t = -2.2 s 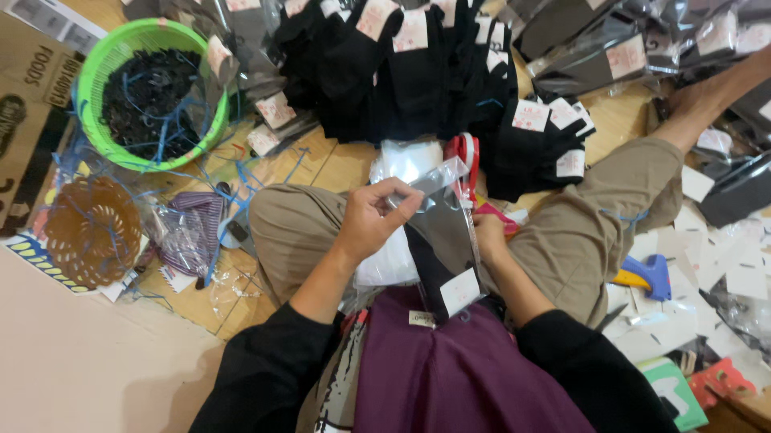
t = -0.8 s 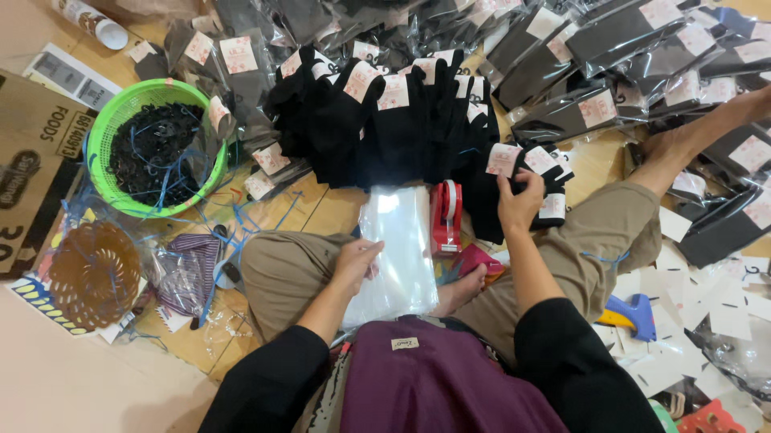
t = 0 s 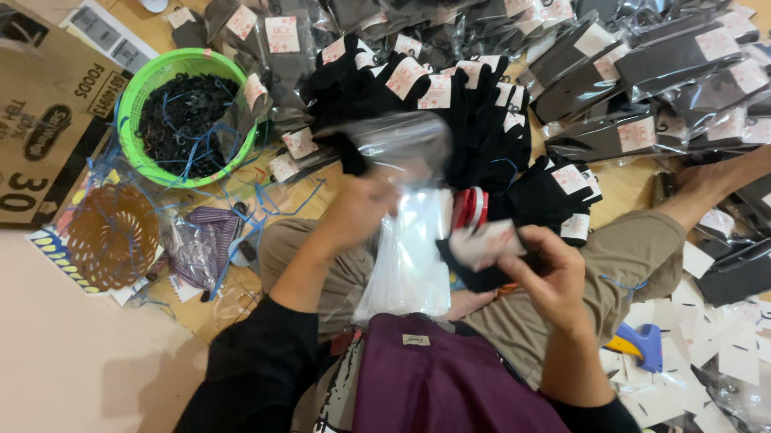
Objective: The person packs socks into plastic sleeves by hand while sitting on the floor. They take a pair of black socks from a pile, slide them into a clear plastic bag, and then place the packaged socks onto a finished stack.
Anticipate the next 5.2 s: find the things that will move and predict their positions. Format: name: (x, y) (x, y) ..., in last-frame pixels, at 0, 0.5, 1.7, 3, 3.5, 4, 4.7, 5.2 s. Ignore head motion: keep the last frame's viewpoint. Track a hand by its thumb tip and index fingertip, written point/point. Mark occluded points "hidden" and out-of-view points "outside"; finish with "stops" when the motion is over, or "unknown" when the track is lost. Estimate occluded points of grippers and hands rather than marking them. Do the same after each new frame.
pair of black socks with label: (484, 256) (503, 221) (487, 254) (459, 245) (458, 240) (461, 248) (442, 214) (451, 212)
clear plastic sleeve: (392, 150) (403, 155) (392, 153) (444, 151) (448, 159) (464, 164) (439, 249) (438, 238)
left hand: (395, 200)/(392, 216) (362, 257)/(431, 182) (370, 157)/(386, 139) (469, 203)/(461, 176) (458, 208)/(447, 188) (449, 246)/(441, 210) (451, 251)/(419, 166) (448, 225)/(447, 179)
right hand: (497, 261)/(510, 239) (518, 212)/(524, 195) (498, 254)/(515, 244) (470, 235)/(482, 228) (469, 233)/(493, 199) (471, 233)/(479, 214) (445, 265)/(449, 273) (472, 223)/(481, 252)

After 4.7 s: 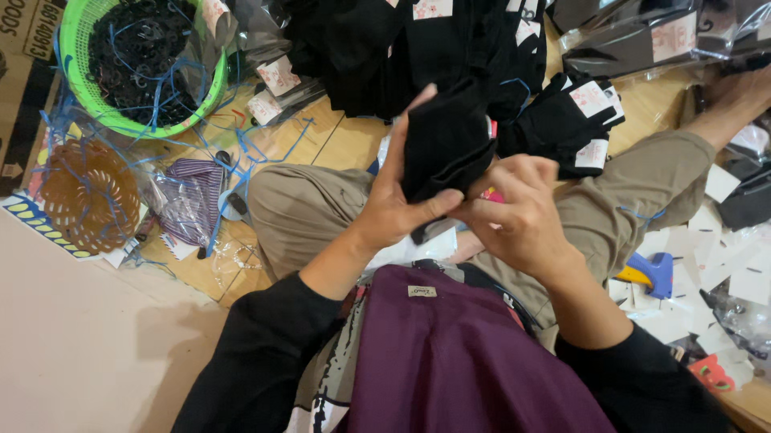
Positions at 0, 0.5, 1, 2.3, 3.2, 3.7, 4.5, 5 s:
pair of black socks with label: (448, 150) (464, 146) (458, 141) (431, 178) (453, 208) (453, 237) (440, 233) (456, 252)
clear plastic sleeve: (446, 192) (447, 179) (449, 165) (429, 184) (452, 202) (453, 229) (440, 225) (458, 240)
left hand: (461, 194)/(419, 91) (458, 163)/(457, 102) (397, 152)/(400, 117) (396, 143)/(424, 147) (432, 196)/(431, 139) (427, 152)/(456, 143) (412, 168)/(427, 170) (446, 197)/(465, 195)
right hand: (453, 209)/(458, 218) (484, 159)/(493, 192) (502, 126)/(499, 166) (416, 267)/(416, 259) (459, 190)/(480, 174) (479, 158)/(479, 144) (474, 206)/(472, 213) (487, 186)/(504, 141)

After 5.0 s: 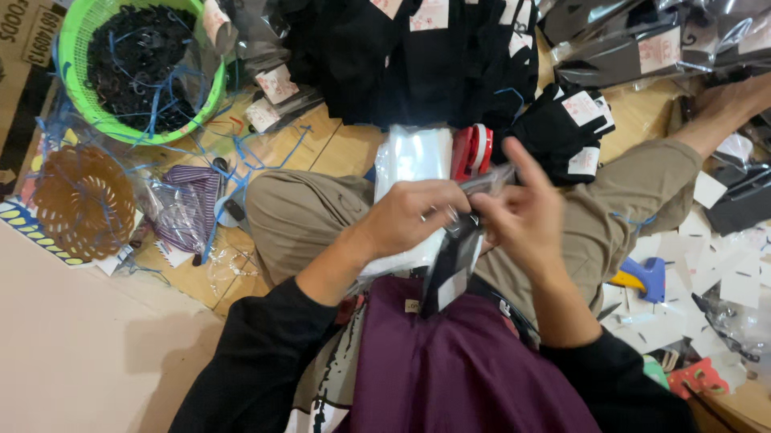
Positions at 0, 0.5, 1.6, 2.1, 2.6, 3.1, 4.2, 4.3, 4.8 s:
pair of black socks with label: (454, 259) hidden (603, 51) stops
clear plastic sleeve: (457, 247) hidden (603, 51) stops
stack of clear plastic sleeves: (410, 186) (414, 200) (436, 274) (437, 204) (416, 182) stops
bunch of black socks with labels: (560, 135) (560, 135) (560, 135) (560, 135) (564, 126) (640, 98) (496, 15) stops
pair of black socks with label: hidden hidden hidden hidden hidden hidden (479, 134) (468, 161) (457, 201)
clear plastic sleeve: hidden hidden hidden hidden hidden (417, 196) (348, 87) (367, 96) (484, 78)
left hand: (447, 203)/(465, 202) (403, 195)/(374, 174) (378, 220)/(417, 207) (412, 222)/(388, 201) (393, 201)/(384, 203) (406, 208)/(398, 211) (340, 85)/(352, 98) (369, 90)/(376, 104) (458, 191)/(470, 147)
right hand: (486, 193)/(503, 149) (570, 196)/(556, 192) (421, 269)/(418, 246) (453, 204)/(452, 222) (532, 126)/(576, 151) (593, 140)/(621, 119) (490, 128)/(512, 105) (470, 156)/(495, 133) (468, 174)/(478, 148)

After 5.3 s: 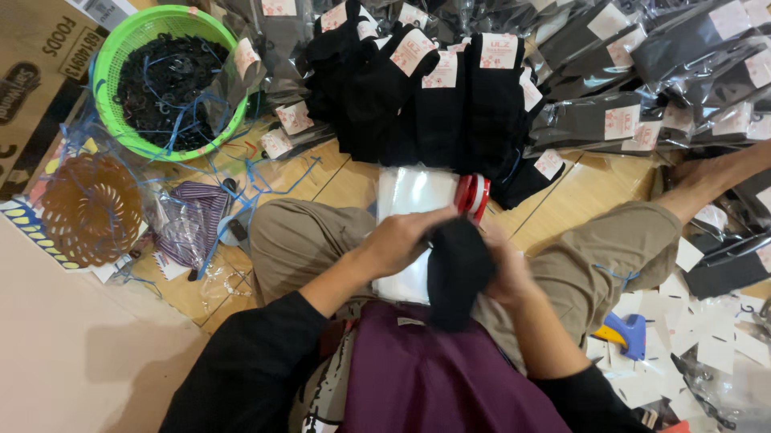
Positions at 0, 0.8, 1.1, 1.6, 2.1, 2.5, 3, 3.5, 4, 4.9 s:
pair of black socks with label: (458, 271) (458, 222) (465, 202) (441, 229) (429, 277) (427, 280) (444, 210) (457, 276) (444, 274) (466, 277)
clear plastic sleeve: hidden hidden (462, 225) (439, 238) (423, 291) (421, 291) (444, 210) (457, 273) (445, 265) (469, 272)
left hand: (430, 240)/(457, 208) (482, 247)/(484, 185) (477, 235)/(481, 180) (402, 204)/(439, 232) (441, 222)/(441, 205) (435, 220)/(435, 222) (433, 252)/(426, 240) (463, 222)/(478, 209) (424, 210)/(439, 213) (467, 240)/(479, 228)
right hand: (490, 218)/(457, 229) (471, 231)/(479, 248) (477, 209)/(482, 225) (441, 263)/(447, 272) (448, 219)/(449, 206) (449, 234)/(456, 225) (496, 228)/(510, 197) (491, 233)/(491, 219) (474, 228)/(477, 224) (514, 241)/(536, 212)

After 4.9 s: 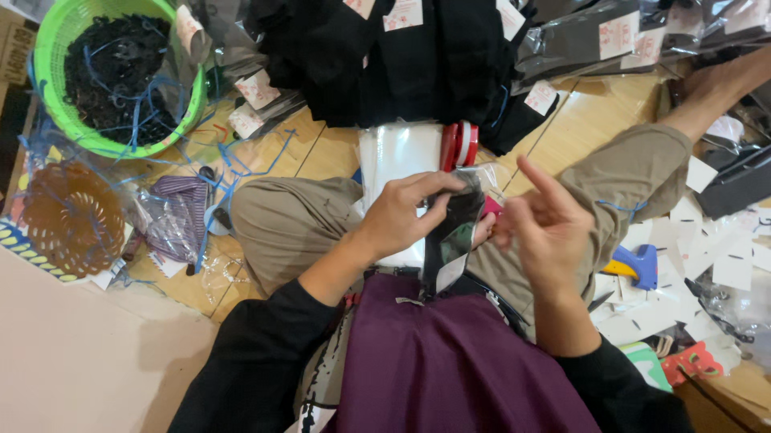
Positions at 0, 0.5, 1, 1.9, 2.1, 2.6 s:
pair of black socks with label: (452, 241) (688, 35) hidden hidden hidden hidden
clear plastic sleeve: (454, 235) (688, 35) hidden hidden hidden hidden
pair of black socks with label: (520, 117) (520, 117) (516, 124) (462, 214) (414, 221) (436, 236)
clear plastic sleeve: hidden hidden (401, 195) (365, 130) (374, 106) (420, 122)
left hand: (449, 200)/(460, 186) (410, 200)/(386, 190) (370, 187)/(366, 195) (380, 147)/(389, 112) (421, 166)/(397, 117) (439, 215)/(433, 173)
right hand: (502, 195)/(522, 159) (628, 84)/(727, 87) (530, 101)/(542, 108) (460, 198)/(471, 196) (428, 208)/(433, 211) (440, 199)/(444, 199)

